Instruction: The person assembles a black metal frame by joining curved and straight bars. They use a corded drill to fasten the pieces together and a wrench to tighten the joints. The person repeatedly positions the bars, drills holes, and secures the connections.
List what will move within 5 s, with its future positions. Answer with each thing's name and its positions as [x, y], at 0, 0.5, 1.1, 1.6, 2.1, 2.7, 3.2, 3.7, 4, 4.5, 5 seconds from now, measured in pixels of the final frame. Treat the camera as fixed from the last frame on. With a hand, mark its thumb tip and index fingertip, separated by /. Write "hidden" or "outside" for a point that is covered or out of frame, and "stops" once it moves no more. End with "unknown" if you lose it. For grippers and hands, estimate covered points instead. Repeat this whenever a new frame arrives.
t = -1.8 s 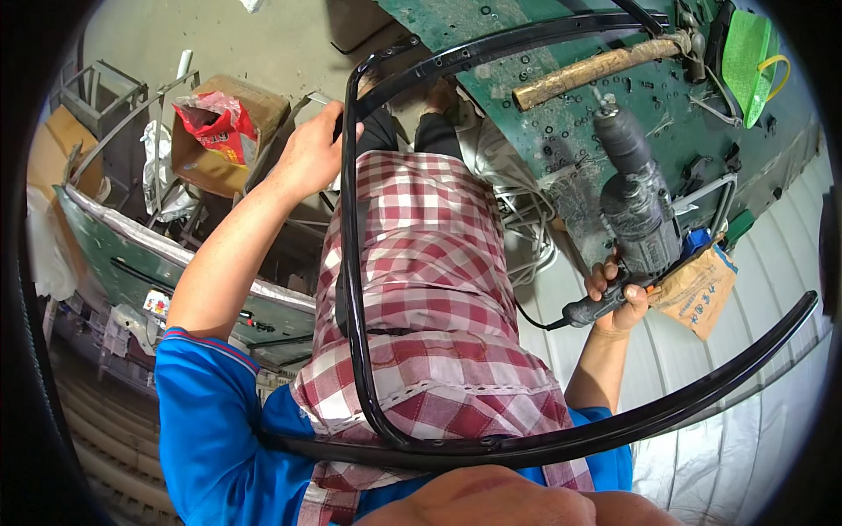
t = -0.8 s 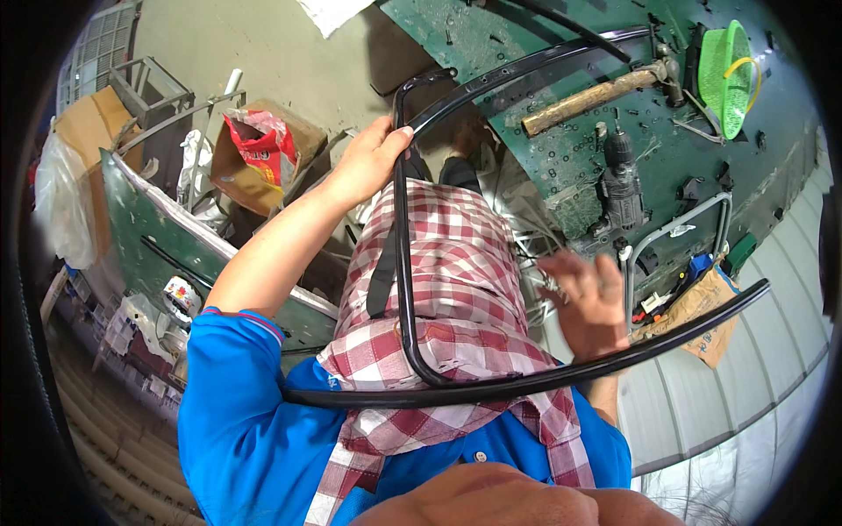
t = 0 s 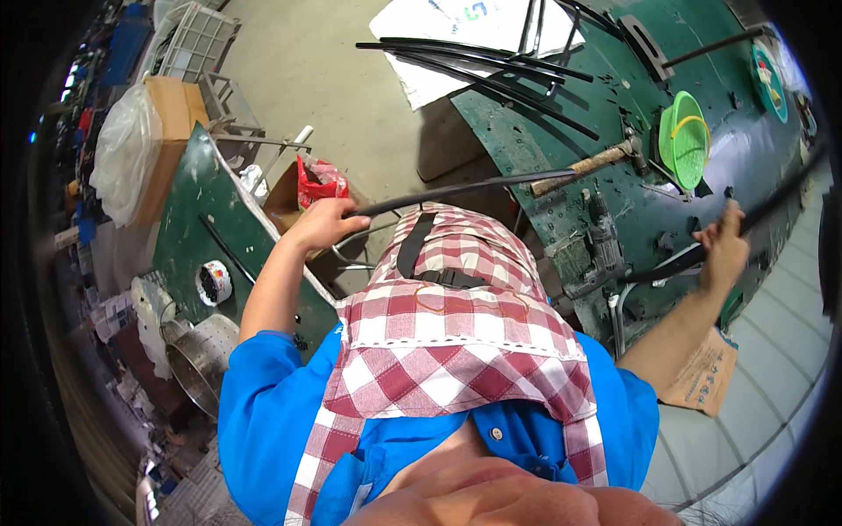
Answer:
curved black bar: [454, 189] [448, 92] [488, 91] [489, 55] outside outside [377, 17] [350, 16] [327, 26] [338, 38] [367, 61]
curved black bar with attached U-shaped tube: [710, 247] [674, 228] [637, 210] stops
metal pliers: [666, 184] [666, 184] [666, 184] [666, 184] [661, 187] [716, 206] [609, 150] [391, 153] [398, 140] [380, 166] [430, 175]
left hand: [366, 222]/[351, 220] [410, 197]/[405, 208] [433, 208]/[438, 201] [415, 155]/[418, 162] [449, 99]/[453, 125] [494, 101]/[485, 125] [363, 129]/[371, 154] [338, 155]/[342, 178] [324, 161]/[338, 180] [330, 173]/[338, 187] [359, 189]/[373, 195]
right hand: [729, 201]/[718, 217] [618, 181]/[632, 165] [454, 187]/[459, 175] [580, 218]/[587, 215] [650, 185]/[648, 198] [707, 219]/[695, 221] [661, 131]/[632, 158] [427, 197]/[410, 191] [424, 181]/[435, 184] [411, 197]/[404, 192] [462, 194]/[458, 176]

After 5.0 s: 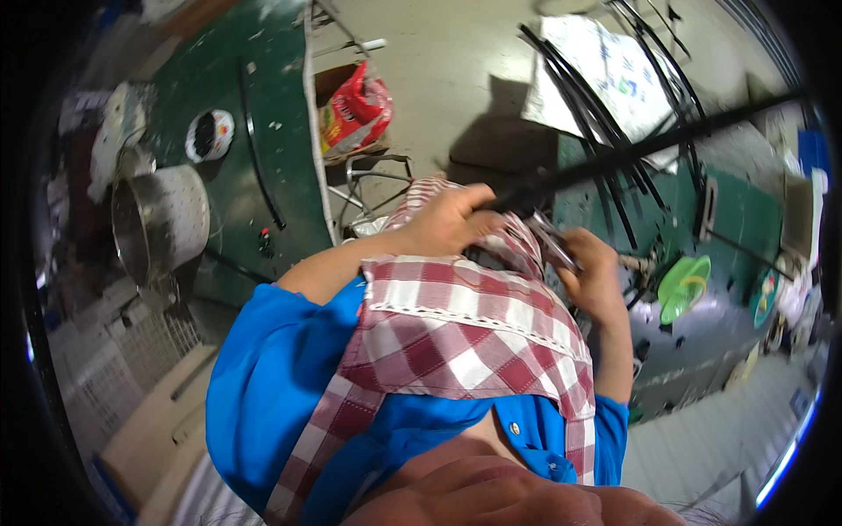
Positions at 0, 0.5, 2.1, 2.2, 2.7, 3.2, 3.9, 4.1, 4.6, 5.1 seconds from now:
curved black bar: [618, 158] [341, 89] [288, 130] stops
curved black bar: [626, 144] [626, 144] [626, 144] [626, 144] [615, 123] [628, 142] [579, 95] [541, 89] [514, 91] [490, 84]
U-shaped black tube: hidden hidden [752, 244] [752, 244] [753, 205] [770, 250] [794, 345] [761, 275] [690, 285] [653, 268]
left hand: [508, 220]/[498, 218] [358, 151]/[351, 154] [675, 398]/[696, 391] [707, 400]/[720, 387] [604, 228]/[626, 222] [595, 229]/[611, 224] [608, 189]/[604, 166] [588, 165]/[592, 164] [506, 120]/[517, 146] [477, 119]/[486, 136]
right hand: [556, 266]/[564, 252] [648, 276]/[642, 281] [648, 278]/[657, 270] [627, 223]/[645, 210] [631, 192]/[643, 192] [642, 223]/[645, 217] [608, 236]/[619, 234] [573, 239]/[587, 235] [668, 223]/[645, 205] [653, 231]/[629, 224]

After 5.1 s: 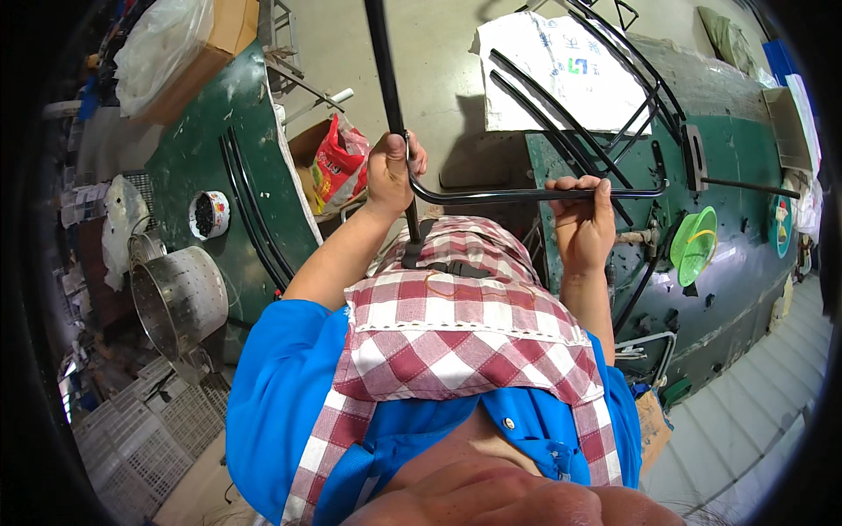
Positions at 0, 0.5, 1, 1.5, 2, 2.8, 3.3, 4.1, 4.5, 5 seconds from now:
corded drill: [612, 283] [612, 283] [612, 283] [612, 283] [612, 283] [596, 310] [595, 321] [630, 318] [640, 316] [628, 316]
curved black bar: [392, 105] [424, 110] [424, 129] [475, 196] [526, 189] [570, 204] [547, 257] [540, 214] [556, 234] [555, 243]
U-shaped black tube: [539, 195] [594, 243] [596, 287] [562, 278] [504, 280] [545, 305] [480, 364] [523, 289] [522, 303] [496, 336]
left hand: [390, 140]/[413, 154] [442, 139]/[438, 140] [470, 176]/[460, 142] [465, 198]/[466, 173] [469, 214]/[468, 205] [500, 230]/[490, 225] [486, 278]/[475, 273] [494, 253]/[483, 247] [513, 267]/[496, 265] [503, 272]/[496, 270]
right hand: [611, 184]/[582, 187] [614, 251]/[597, 233] [643, 340]/[630, 281] [590, 288]/[582, 262] [487, 308]/[493, 294] [594, 333]/[609, 336] [577, 341]/[576, 353] [617, 341]/[629, 338] [629, 335]/[635, 333] [617, 340]/[627, 335]

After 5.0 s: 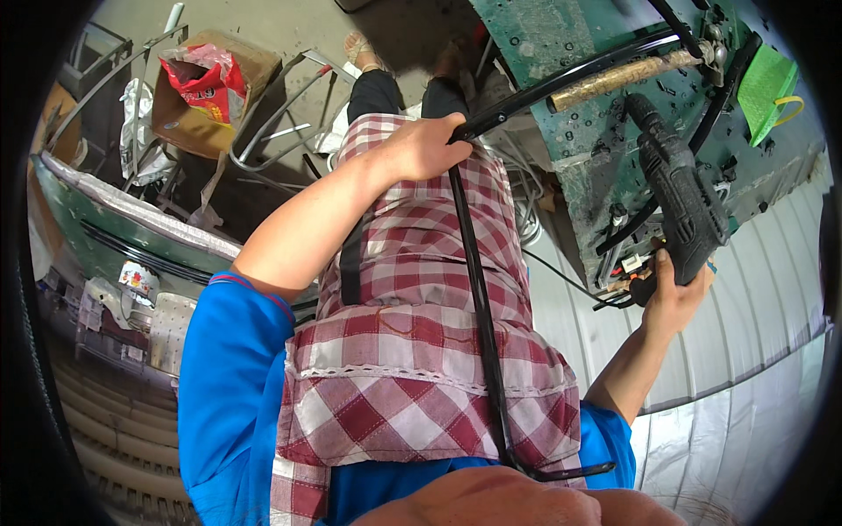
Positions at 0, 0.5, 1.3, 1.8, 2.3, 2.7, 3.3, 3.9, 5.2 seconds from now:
corded drill: [680, 197] [621, 232] [559, 221] [568, 220] [564, 221] [554, 231] [550, 232] [562, 228] [561, 231]
curved black bar: [546, 88] [535, 80] [530, 72] [534, 77] [535, 79] [540, 75] [537, 75] [532, 78] [520, 74]
U-shaped black tube: [479, 296] [461, 294] [448, 294] [456, 292] [457, 292] [456, 294] [456, 296] [443, 293] [457, 288]
left hand: [467, 147]/[455, 136] [451, 139]/[431, 140] [444, 134]/[423, 132] [450, 135]/[432, 137] [452, 136]/[433, 136] [453, 134]/[434, 135] [454, 136]/[432, 135] [451, 135]/[431, 132] [462, 120]/[422, 132]
right hand: [665, 251]/[679, 236] [613, 308]/[637, 289] [563, 296]/[580, 271] [579, 299]/[598, 275] [581, 301]/[603, 269] [590, 309]/[604, 260] [604, 297]/[599, 259] [613, 296]/[619, 241] [586, 307]/[603, 254]

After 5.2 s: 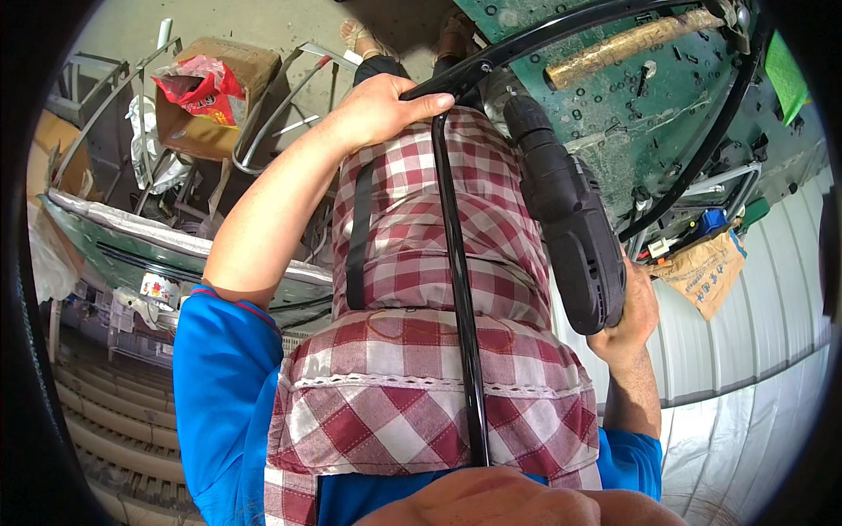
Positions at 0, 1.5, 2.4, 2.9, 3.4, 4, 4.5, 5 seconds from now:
corded drill: [570, 221] [569, 224] [548, 217] [529, 210] [518, 211] [511, 217] stops
curved black bar: [513, 46] [503, 44] [506, 43] [522, 42] [530, 41] stops
left hand: [452, 104]/[415, 119] [443, 123]/[427, 120] [436, 120]/[422, 117] [445, 118]/[429, 115] stops
right hand: [600, 303]/[617, 246] [587, 307]/[615, 255] [605, 300]/[617, 236] [623, 296]/[610, 248] [618, 301]/[603, 253] [605, 304]/[591, 257] [595, 300]/[586, 258] [594, 301]/[584, 258]

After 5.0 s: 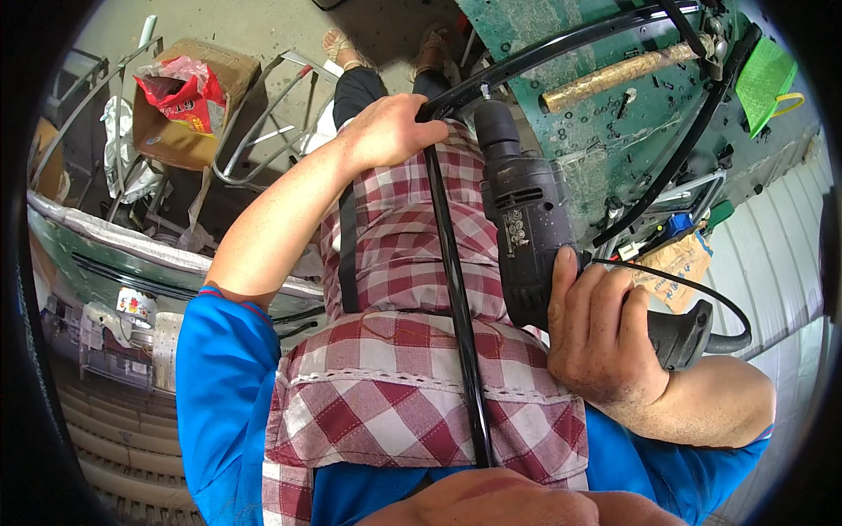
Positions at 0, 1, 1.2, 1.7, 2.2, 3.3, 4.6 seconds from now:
corded drill: [528, 224] [564, 222] [640, 243] [677, 185] stops
curved black bar: [517, 62] [520, 54] [500, 32] [498, 24] [541, 20] [528, 313] [589, 21]
U-shaped black tube: [457, 296] [448, 290] [465, 302] [442, 308] [703, 335] [656, 100] [658, 92]
left hand: [435, 129]/[417, 127] [444, 121]/[427, 119] [429, 115]/[414, 105] [417, 140]/[407, 131] [461, 115]/[417, 129] [328, 428]/[390, 350] [442, 280]/[421, 244]
right hand: [584, 293]/[574, 257] [627, 286]/[617, 232] [654, 310]/[666, 270] [630, 224]/[665, 214] [717, 359]/[691, 354] [690, 83]/[693, 68] [666, 154]/[661, 144]

